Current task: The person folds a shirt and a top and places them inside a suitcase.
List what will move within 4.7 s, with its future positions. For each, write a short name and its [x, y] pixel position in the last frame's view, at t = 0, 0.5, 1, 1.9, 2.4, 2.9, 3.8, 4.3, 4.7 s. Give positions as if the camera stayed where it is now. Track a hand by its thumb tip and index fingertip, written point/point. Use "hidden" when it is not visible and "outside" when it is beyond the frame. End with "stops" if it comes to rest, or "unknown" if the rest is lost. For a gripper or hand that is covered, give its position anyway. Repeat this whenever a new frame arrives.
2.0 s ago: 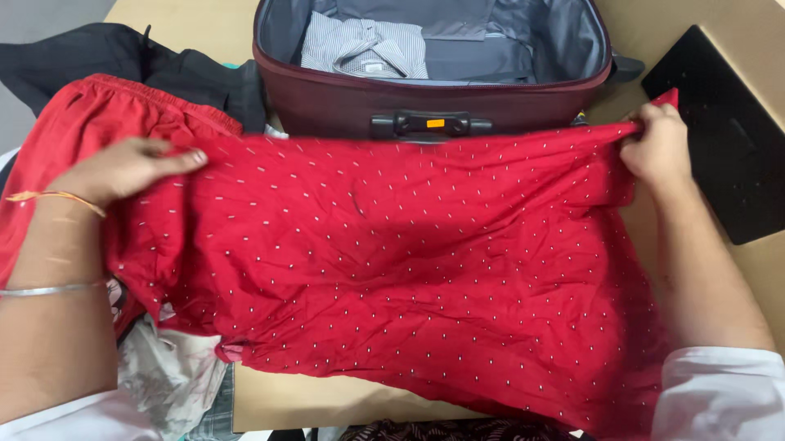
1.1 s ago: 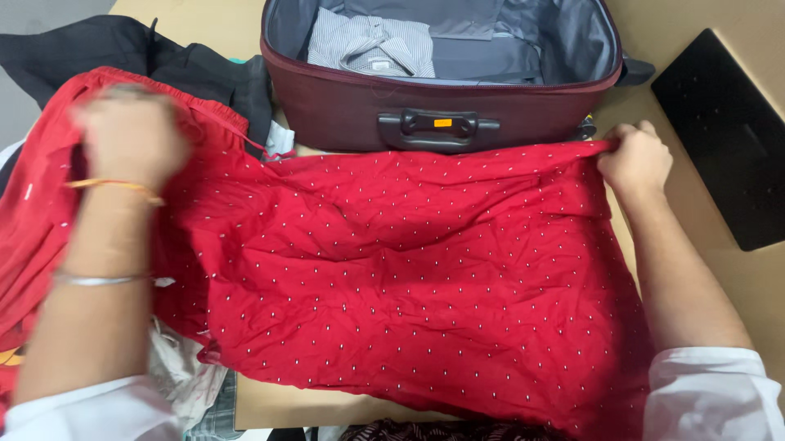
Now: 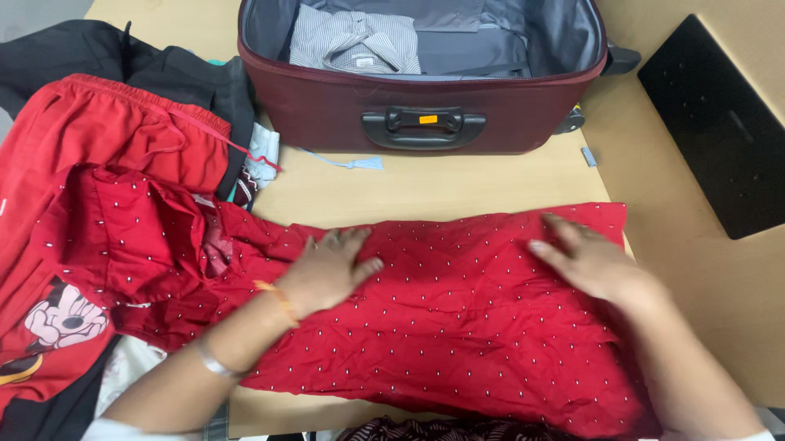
red dotted top: [386, 312] [381, 237] [379, 236] [386, 207] [375, 211] [358, 215] [353, 212] stops
left hand: [379, 264]/[362, 225] [385, 209]/[363, 170] [393, 311]/[399, 270] [372, 200]/[370, 200] [344, 280]/[354, 213] [145, 225]/[156, 203] [50, 176]/[48, 152] [263, 217]/[248, 217] [239, 222]/[231, 229]
right hand: [533, 248]/[552, 214] [502, 187]/[523, 153] [578, 365]/[566, 304] [546, 169]/[567, 154] [509, 194]/[548, 165] [509, 190]/[545, 164] [336, 209]/[360, 218] [350, 206]/[366, 209] [437, 184]/[458, 177]

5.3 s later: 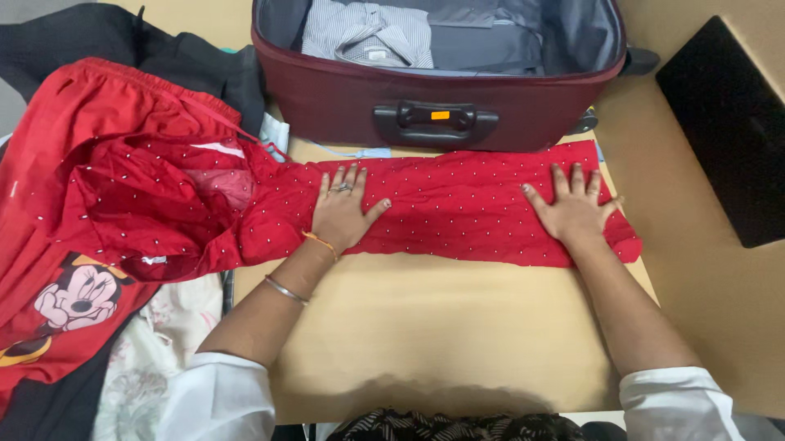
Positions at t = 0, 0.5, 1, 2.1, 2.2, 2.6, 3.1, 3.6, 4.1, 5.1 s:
red dotted top: [368, 206] [373, 207] [524, 187] [413, 207] [429, 217] [463, 212] [375, 210] [439, 205] [439, 215] [405, 207]
left hand: [387, 202]/[359, 167] [374, 200]/[340, 166] [496, 243]/[473, 190] [327, 196]/[330, 178] [347, 219]/[351, 199] [403, 185]/[418, 163] [267, 171]/[278, 159] [315, 178]/[327, 164] [362, 162]/[357, 142] [370, 194]/[347, 155]
right hand: [525, 190]/[558, 164] [567, 196]/[593, 193] [729, 73]/[763, 34] [463, 212]/[476, 178] [478, 225]/[489, 187] [537, 190]/[547, 166] [476, 181]/[478, 183] [548, 173]/[553, 171] [508, 217]/[514, 182] [556, 232]/[511, 207]

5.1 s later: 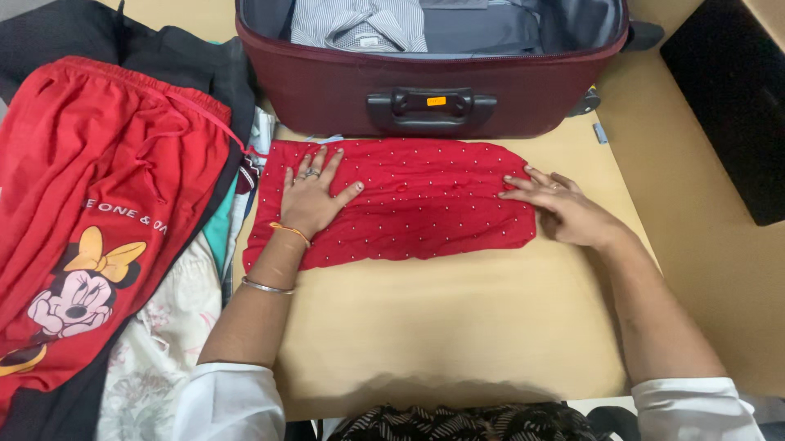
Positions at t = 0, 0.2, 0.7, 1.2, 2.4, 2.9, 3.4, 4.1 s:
red dotted top: [399, 200] [390, 203] [444, 217] [456, 211] [445, 216] [450, 213] [498, 204] [428, 226]
left hand: [362, 188]/[338, 149] [354, 190]/[332, 150] [305, 190]/[345, 215] [345, 235]/[349, 199] [342, 187]/[327, 176] [459, 211]/[441, 161] [498, 228]/[488, 200] [345, 163]/[390, 170]
right hand: [552, 221]/[505, 197] [521, 242]/[479, 207] [589, 154]/[568, 152] [568, 172]/[552, 168] [555, 179]/[548, 172] [556, 176]/[550, 171] [595, 148]/[572, 119] [410, 234]/[392, 182]

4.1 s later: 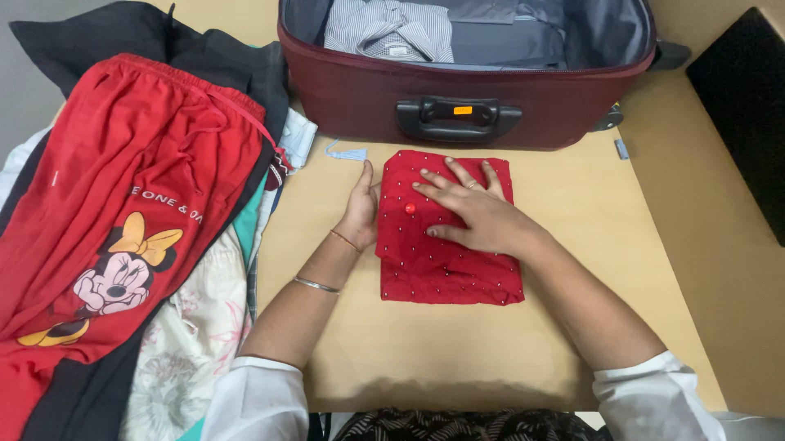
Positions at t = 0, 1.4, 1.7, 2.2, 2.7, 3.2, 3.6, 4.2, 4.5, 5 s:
red dotted top: [446, 230] [482, 83] [475, 124] [521, 38] [496, 106] [484, 94] [485, 105] [519, 55] stops
maroon suitcase: [466, 55] [466, 55] [466, 55] [466, 55] [466, 55] [466, 55] [466, 55] [466, 71] [474, 67] [483, 33]
left hand: [367, 164]/[410, 174] [438, 70]/[428, 55] [425, 106]/[411, 110] [456, 5]/[463, 14] [472, 91]/[433, 40] [451, 150]/[437, 74] [409, 137]/[398, 129] [483, 138]/[471, 97] [487, 130]/[477, 95] [485, 84]/[477, 73]
right hand: [429, 237]/[414, 185] [523, 89]/[533, 66] [523, 124]/[538, 114] outside [534, 92]/[541, 63] [498, 172]/[493, 75] [502, 154]/[499, 78] [503, 122]/[513, 131] [514, 118]/[521, 131] [503, 74]/[514, 64]

